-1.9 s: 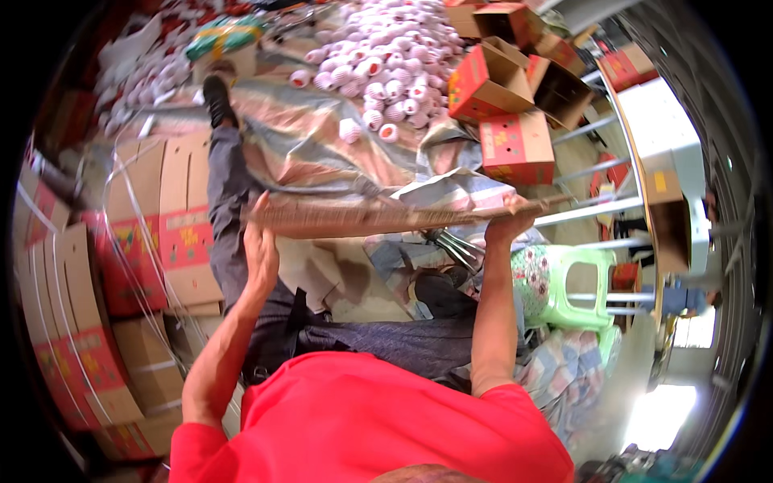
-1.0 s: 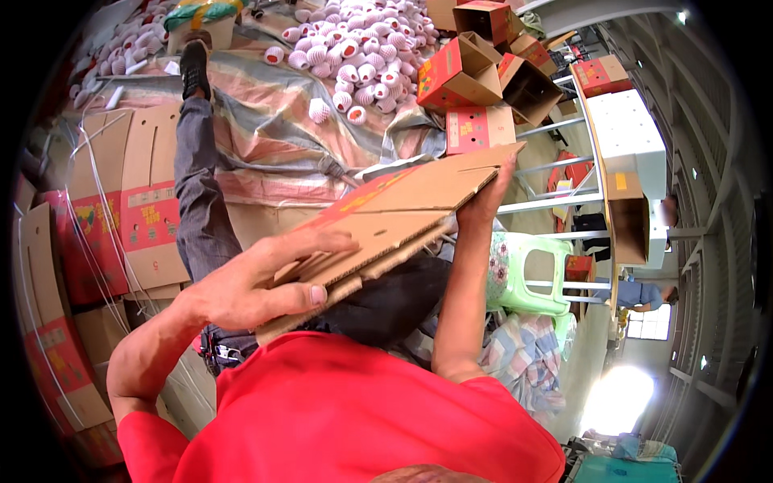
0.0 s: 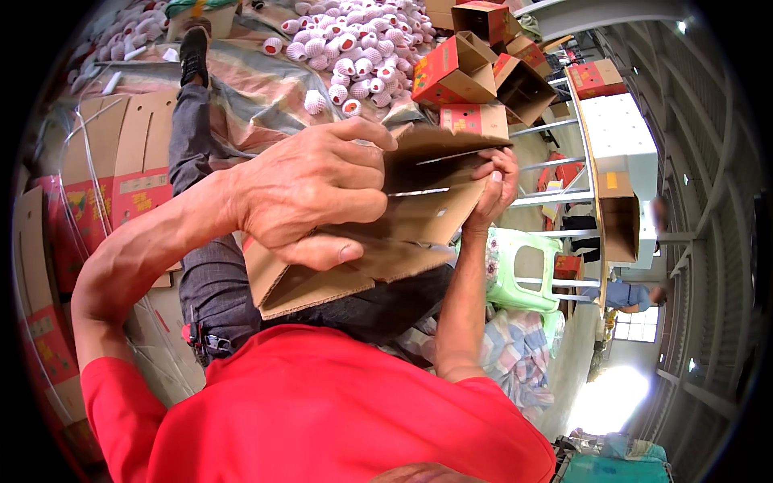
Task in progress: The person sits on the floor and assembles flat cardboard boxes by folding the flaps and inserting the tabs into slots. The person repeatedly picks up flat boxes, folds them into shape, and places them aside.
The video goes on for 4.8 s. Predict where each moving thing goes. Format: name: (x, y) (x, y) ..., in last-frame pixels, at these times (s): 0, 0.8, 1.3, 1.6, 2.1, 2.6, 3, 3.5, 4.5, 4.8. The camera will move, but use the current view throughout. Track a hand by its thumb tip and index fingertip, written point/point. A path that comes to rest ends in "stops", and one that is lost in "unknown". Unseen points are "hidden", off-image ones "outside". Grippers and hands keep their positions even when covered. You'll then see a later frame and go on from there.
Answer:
red and brown cardboard fruit box: (380, 223) (334, 202) (347, 194) (338, 216) (345, 214) (352, 210) (351, 220) (334, 231) (349, 247) (339, 243)
left hand: (361, 249)/(338, 209) (410, 145)/(389, 142) (396, 201)/(382, 187) (376, 234)/(378, 225) (395, 182)/(413, 156) (321, 205)/(315, 144) (362, 230)/(363, 182) (319, 224)/(324, 200) (345, 215)/(352, 199) (336, 182)/(337, 156)
right hand: (494, 172)/(489, 160) (375, 146)/(366, 120) (351, 184)/(343, 169) (360, 193)/(347, 180) (355, 206)/(349, 165) (357, 175)/(352, 167) (373, 209)/(373, 200) (344, 226)/(343, 209) (363, 223)/(364, 204) (349, 225)/(350, 207)

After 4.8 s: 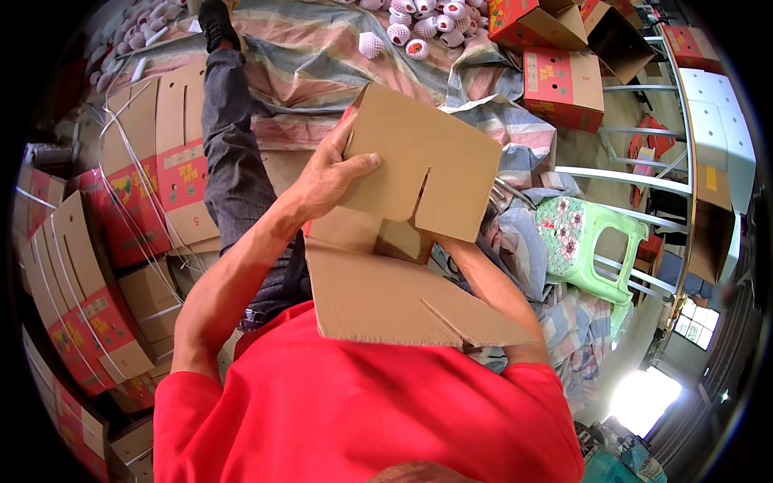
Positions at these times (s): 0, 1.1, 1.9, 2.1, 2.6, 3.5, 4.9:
red and brown cardboard fruit box: (393, 217) (380, 201) (381, 205) (379, 204) (378, 202) (377, 201) (383, 194)
left hand: (379, 155)/(382, 119) (357, 158)/(352, 120) (343, 161)/(330, 134) (345, 159)/(331, 134) (384, 115)/(422, 86) (378, 209)/(401, 156) (342, 176)/(397, 172)
right hand: (410, 191)/(412, 170) (411, 206)/(423, 188) (428, 189)/(442, 172) (429, 186)/(442, 174) (424, 190)/(438, 171) (407, 199)/(415, 161) (406, 187)/(412, 153)

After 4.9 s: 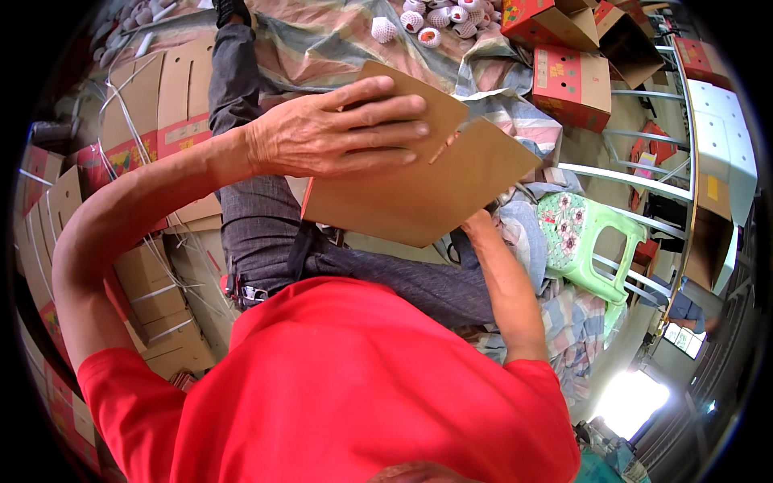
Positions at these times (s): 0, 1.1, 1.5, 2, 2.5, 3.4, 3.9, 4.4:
red and brown cardboard fruit box: (393, 175) (390, 188) (398, 182) (393, 195) (388, 200) (384, 202) (387, 193) (380, 193)
left hand: (355, 153)/(413, 151) (335, 241)/(370, 206) (347, 224)/(391, 185) (344, 247)/(384, 210) (340, 257)/(378, 222) (336, 246)/(367, 219) (341, 230)/(363, 204) (317, 229)/(329, 204)
right hand: (414, 171)/(421, 137) (427, 169)/(425, 149) (438, 157)/(430, 136) (448, 149)/(441, 134) (445, 146)/(437, 131) (438, 248)/(433, 238) (434, 236)/(431, 227) (435, 238)/(431, 225)

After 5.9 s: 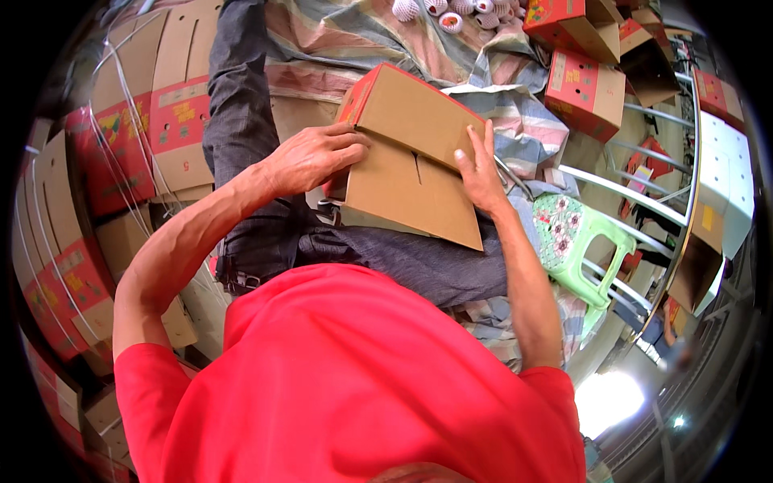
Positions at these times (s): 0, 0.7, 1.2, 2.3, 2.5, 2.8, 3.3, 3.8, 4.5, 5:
red and brown cardboard fruit box: (408, 155) (410, 149) (410, 140) (416, 141) (415, 143) (415, 138) (430, 134) (407, 148) (407, 133) (379, 137)
left hand: (343, 168)/(354, 154) (385, 217)/(375, 174) (382, 214)/(387, 159) (392, 182)/(386, 146) (393, 172)/(385, 145) (390, 145)/(376, 128) (378, 107)/(367, 73) (351, 105)/(358, 98) (355, 94)/(359, 81) (345, 196)/(353, 191)
right hand: (461, 152)/(467, 129) (435, 234)/(442, 198) (438, 228)/(443, 190) (443, 211)/(450, 174) (441, 203)/(459, 176) (435, 181)/(468, 149) (448, 130)/(487, 120) (452, 142)/(465, 137) (457, 163)/(456, 156) (495, 140)/(485, 130)

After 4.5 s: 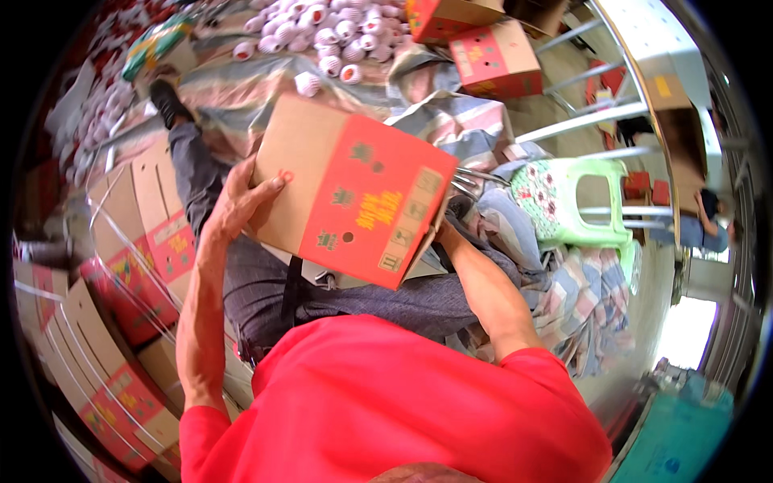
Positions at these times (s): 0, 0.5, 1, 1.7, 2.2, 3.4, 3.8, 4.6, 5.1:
red and brown cardboard fruit box: (350, 191) (317, 206) (335, 204) (343, 198) (349, 210) hidden hidden hidden hidden
red and brown cardboard fruit box: (147, 242) (147, 242) (147, 242) (147, 242) (147, 242) (147, 242) (147, 242) (147, 242) (152, 215)
left hand: (284, 183)/(287, 171) (323, 264)/(327, 257) (312, 219)/(312, 192) (318, 217)/(315, 197) (304, 257)/(295, 229) (256, 156)/(243, 126) (200, 347)/(189, 360) (229, 275)/(235, 280) (218, 263)/(218, 270)
right hand: (417, 193)/(415, 188) (429, 156)/(424, 152) (365, 198)/(365, 166) (366, 216)/(359, 203) (369, 201)/(365, 197) (425, 141)/(431, 127) (392, 168)/(393, 154) (410, 184)/(410, 173) (415, 212)/(418, 199)

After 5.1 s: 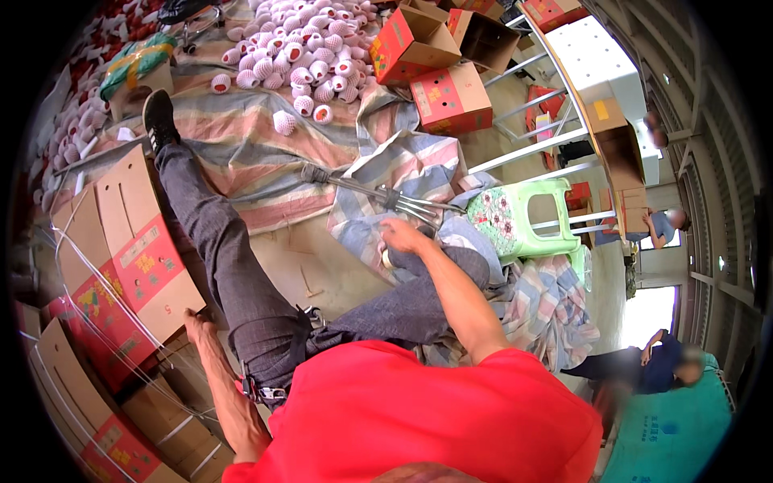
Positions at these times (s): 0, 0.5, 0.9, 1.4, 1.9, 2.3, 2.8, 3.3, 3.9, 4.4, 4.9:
red and brown cardboard fruit box: (118, 260) (77, 243) (194, 150) (350, 186) (352, 167) (397, 185) (349, 170) (313, 190) (300, 173) (355, 211) (358, 184)
white plastic strapping band: (99, 275) (99, 275) (99, 275) (99, 275) (180, 162) (232, 174) (213, 192) (213, 192) hidden hidden hidden
left hand: (188, 307)/(190, 315) (113, 261)/(114, 248) (201, 279)/(198, 257) (229, 267)/(221, 240) (87, 108)/(98, 96) (209, 156)/(205, 147) (406, 156)/(347, 89) (323, 27)/outside (230, 209)/(233, 195) (261, 200)/(260, 186) (278, 182)/(306, 96)
right hand: (380, 234)/(380, 222) (380, 231)/(378, 221) (406, 123)/(393, 122) (495, 152)/(473, 138) (482, 163)/(465, 149) (486, 166)/(472, 160) (395, 106)/(367, 107) (369, 137)/(345, 124) (377, 104)/(373, 75) (464, 159)/(461, 134) (429, 128)/(431, 92)

